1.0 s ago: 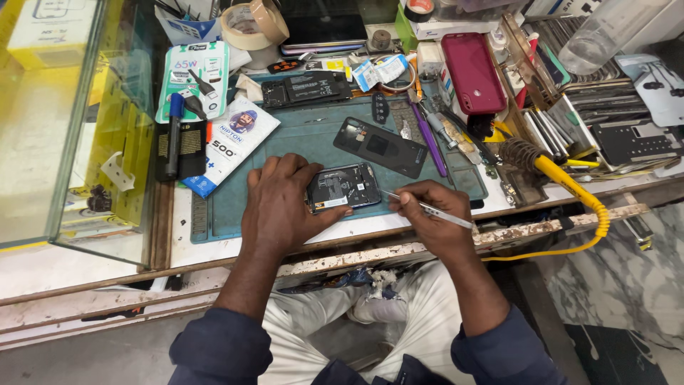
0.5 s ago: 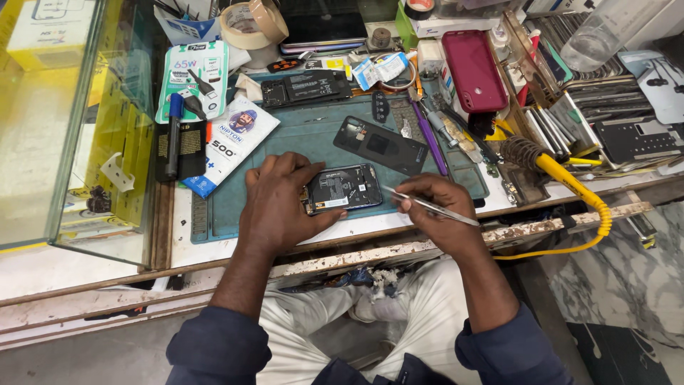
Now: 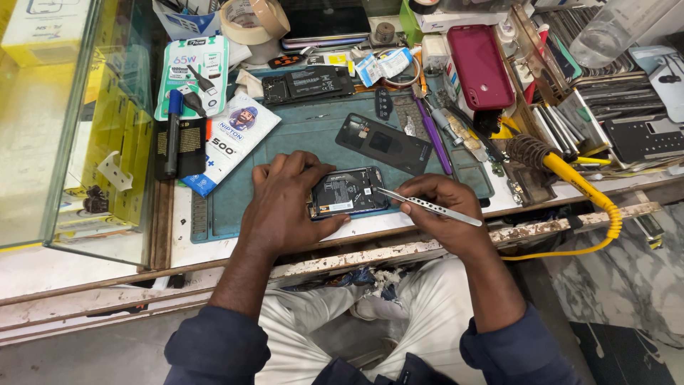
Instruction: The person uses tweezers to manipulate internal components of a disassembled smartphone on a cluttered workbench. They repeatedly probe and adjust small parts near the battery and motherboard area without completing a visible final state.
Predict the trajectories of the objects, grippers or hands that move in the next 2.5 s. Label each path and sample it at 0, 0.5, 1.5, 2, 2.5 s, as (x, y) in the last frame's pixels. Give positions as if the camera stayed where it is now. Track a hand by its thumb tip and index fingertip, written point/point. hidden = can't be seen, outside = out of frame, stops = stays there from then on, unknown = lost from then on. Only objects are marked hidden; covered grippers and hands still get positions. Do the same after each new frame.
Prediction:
metal tweezers: (430, 206) (431, 207) (421, 215) (412, 219) (410, 218)
right hand: (404, 208)/(406, 196) (404, 212)/(404, 203) (387, 219)/(387, 208) (380, 225)/(379, 210) (380, 224)/(378, 210)

